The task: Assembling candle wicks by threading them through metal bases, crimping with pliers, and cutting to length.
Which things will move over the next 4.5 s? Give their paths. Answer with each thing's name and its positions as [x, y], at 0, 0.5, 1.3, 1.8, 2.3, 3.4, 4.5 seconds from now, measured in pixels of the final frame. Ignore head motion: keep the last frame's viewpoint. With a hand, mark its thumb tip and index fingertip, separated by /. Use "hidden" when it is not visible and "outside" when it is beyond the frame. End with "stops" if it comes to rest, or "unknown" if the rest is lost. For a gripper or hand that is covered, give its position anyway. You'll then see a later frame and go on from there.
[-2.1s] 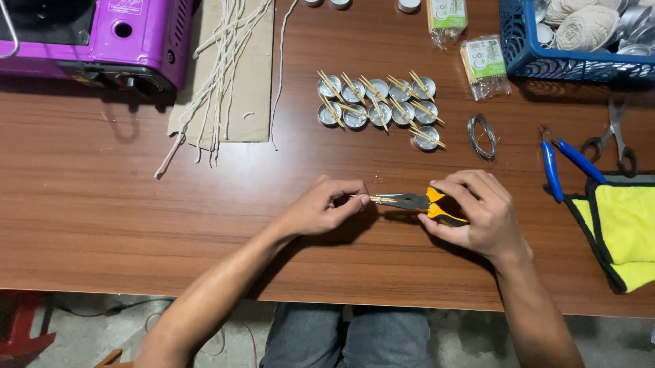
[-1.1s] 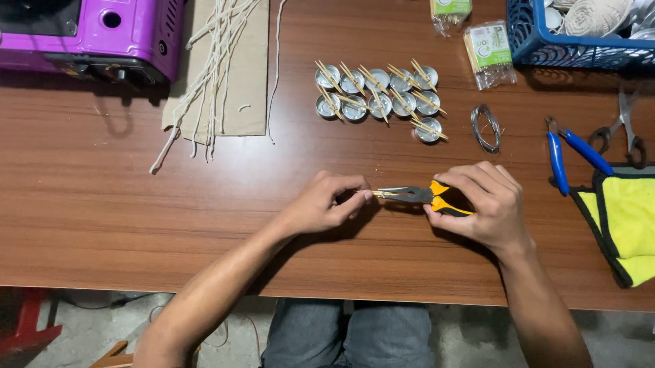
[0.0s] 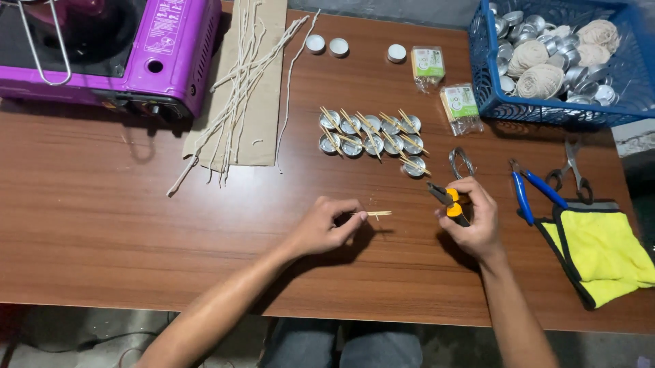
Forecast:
yellow and black needle-nose pliers: [451, 203] [426, 204] [432, 209] [429, 212] [428, 213] [429, 212] [424, 213]
toothpick pair clamping a short wick: [375, 214] [371, 207] [366, 202] [369, 206] stops
left hand: [366, 214]/[358, 231] [362, 211]/[355, 226] [357, 202]/[352, 218] [361, 205]/[355, 220] [362, 206]/[356, 223] stops
right hand: [434, 211]/[445, 195] [421, 216]/[427, 197] [434, 218]/[437, 199] [430, 223]/[435, 201] [428, 224]/[432, 201] [428, 225]/[433, 202] [421, 225]/[428, 204]

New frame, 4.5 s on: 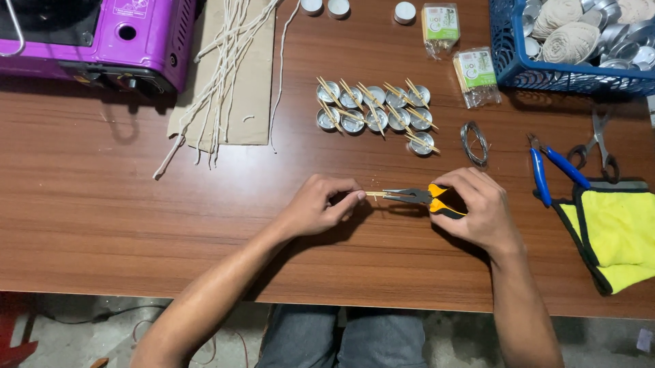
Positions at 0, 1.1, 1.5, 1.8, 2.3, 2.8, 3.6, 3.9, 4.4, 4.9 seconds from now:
yellow and black needle-nose pliers: [430, 197] [423, 196] [422, 197] [422, 200] [431, 196] [510, 156] stops
left hand: [363, 193]/[359, 210] [366, 194]/[367, 208] [364, 196]/[365, 208] [365, 197]/[366, 209] [364, 195]/[361, 210] [362, 194]/[361, 201] [370, 202]/[364, 211] [370, 203]/[366, 213] [362, 197]/[360, 217] [371, 197]/[373, 210]
right hand: [427, 209]/[435, 186] [424, 204]/[429, 184] [424, 207]/[427, 184] [432, 208]/[437, 194] [436, 204]/[449, 203] [503, 169]/[518, 172] [424, 185]/[422, 178] [383, 200]/[378, 193] stops

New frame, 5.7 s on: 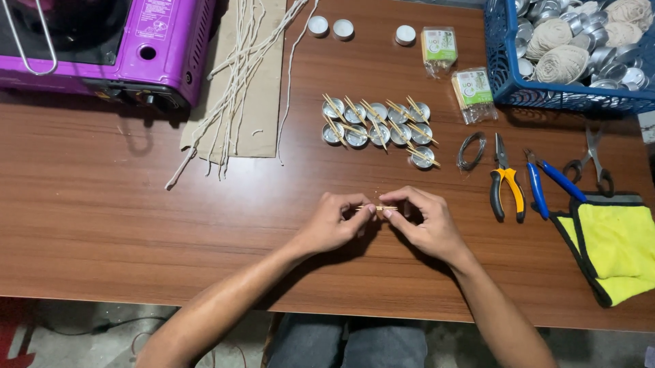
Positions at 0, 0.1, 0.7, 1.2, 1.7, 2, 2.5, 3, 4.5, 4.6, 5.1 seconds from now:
toothpick pair clamping a short wick: [378, 208] [376, 206] [383, 211] [385, 211] [370, 195] [363, 184] [363, 179] [358, 174] [394, 171] [400, 173] [387, 176]
aluminium tealight cup: hidden hidden hidden hidden hidden hidden hidden [565, 18] [388, 182] stops
left hand: [373, 208]/[376, 219] [372, 206]/[375, 218] [374, 210]/[375, 223] [378, 207]/[375, 224] [357, 194]/[354, 211] [351, 186]/[351, 201] [350, 184]/[349, 200] [345, 177]/[346, 194] [348, 176]/[347, 201] stops
right hand: [385, 211]/[380, 200] [382, 214]/[380, 201] [387, 216]/[382, 211] [389, 214]/[385, 210] [464, 167]/[457, 169] [591, 54]/[585, 53] [529, 50]/[524, 46] [567, 21]/[565, 23] [411, 178]/[407, 175] [416, 180]/[412, 178] [406, 184]/[403, 180]

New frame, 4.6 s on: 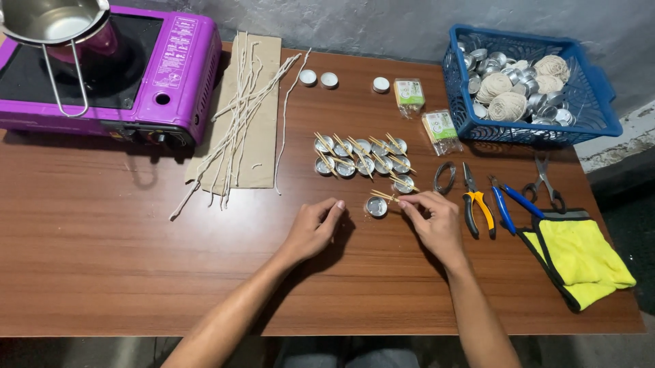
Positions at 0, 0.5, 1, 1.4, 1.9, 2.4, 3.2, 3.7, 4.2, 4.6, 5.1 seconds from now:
toothpick pair clamping a short wick: [388, 197] [377, 200] [378, 201] [379, 199] [381, 185] stops
aluminium tealight cup: [377, 206] [377, 206] [377, 206] [378, 205] [381, 188] stops
left hand: [343, 201]/[343, 224] [343, 204]/[344, 223] [343, 204]/[344, 224] [345, 200]/[343, 223] [344, 201]/[344, 224] [344, 203]/[345, 223] [344, 202]/[344, 223] [311, 181]/[311, 204] stops
right hand: [401, 204]/[398, 202] [393, 208]/[390, 205] [390, 211]/[393, 205] [385, 217]/[382, 214] [389, 199]/[388, 200] [387, 197]/[387, 195] [429, 188]/[430, 182] [478, 187]/[481, 184] [468, 198]/[474, 196] stops

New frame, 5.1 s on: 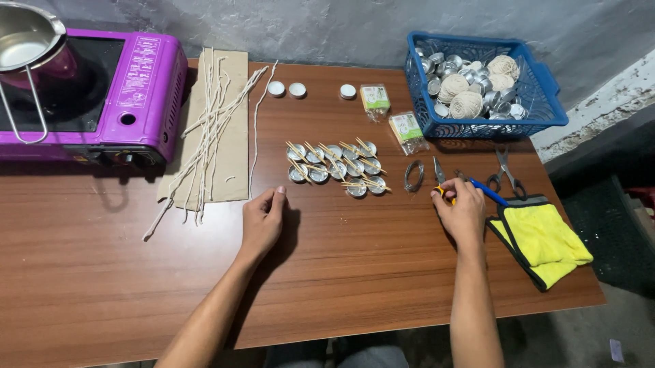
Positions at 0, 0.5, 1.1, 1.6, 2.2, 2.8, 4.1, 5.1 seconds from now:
black-handled scissors: [504, 171] [504, 171] [505, 173] [507, 174] [491, 169] [428, 160] [384, 200] [364, 216]
length of white wick string: hidden hidden hidden hidden hidden hidden [283, 188] [320, 202]
left hand: [281, 189]/[288, 211] [279, 188]/[287, 209] [279, 189]/[282, 213] [279, 189]/[283, 212] [273, 186]/[273, 206] [202, 179]/[198, 176] [277, 198]/[278, 190] [301, 207]/[302, 207]
right hand: [433, 195]/[443, 191] [451, 189]/[455, 188] [506, 186]/[515, 194] [501, 184]/[512, 196] [488, 188]/[498, 190] [420, 191]/[407, 174] [369, 218]/[373, 222] [356, 236]/[363, 252]

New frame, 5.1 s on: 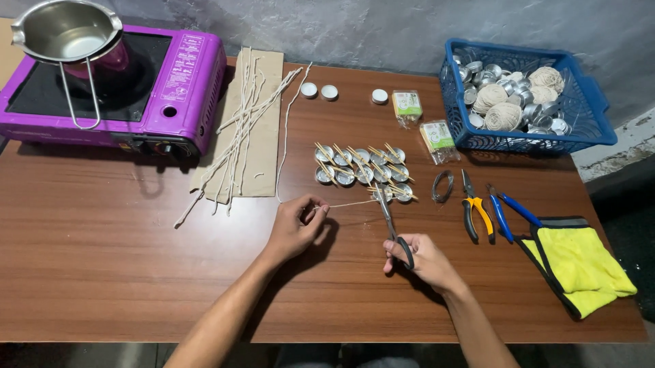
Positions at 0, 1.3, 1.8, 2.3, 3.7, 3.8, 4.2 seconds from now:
black-handled scissors: [390, 224] [388, 223] [384, 228] [382, 235] [548, 202] [551, 198] [551, 193]
length of white wick string: [346, 205] [353, 206] [349, 218] [348, 222] [252, 153] stops
left hand: [326, 209]/[327, 209] [332, 212]/[337, 209] [333, 223]/[335, 218] [329, 224]/[332, 220] [245, 169]/[245, 165] stops
right hand: [379, 243]/[385, 260] [380, 244]/[390, 261] [377, 251]/[391, 268] [376, 257]/[394, 274] [530, 209]/[560, 215] [533, 204]/[562, 211] [537, 208]/[563, 204]

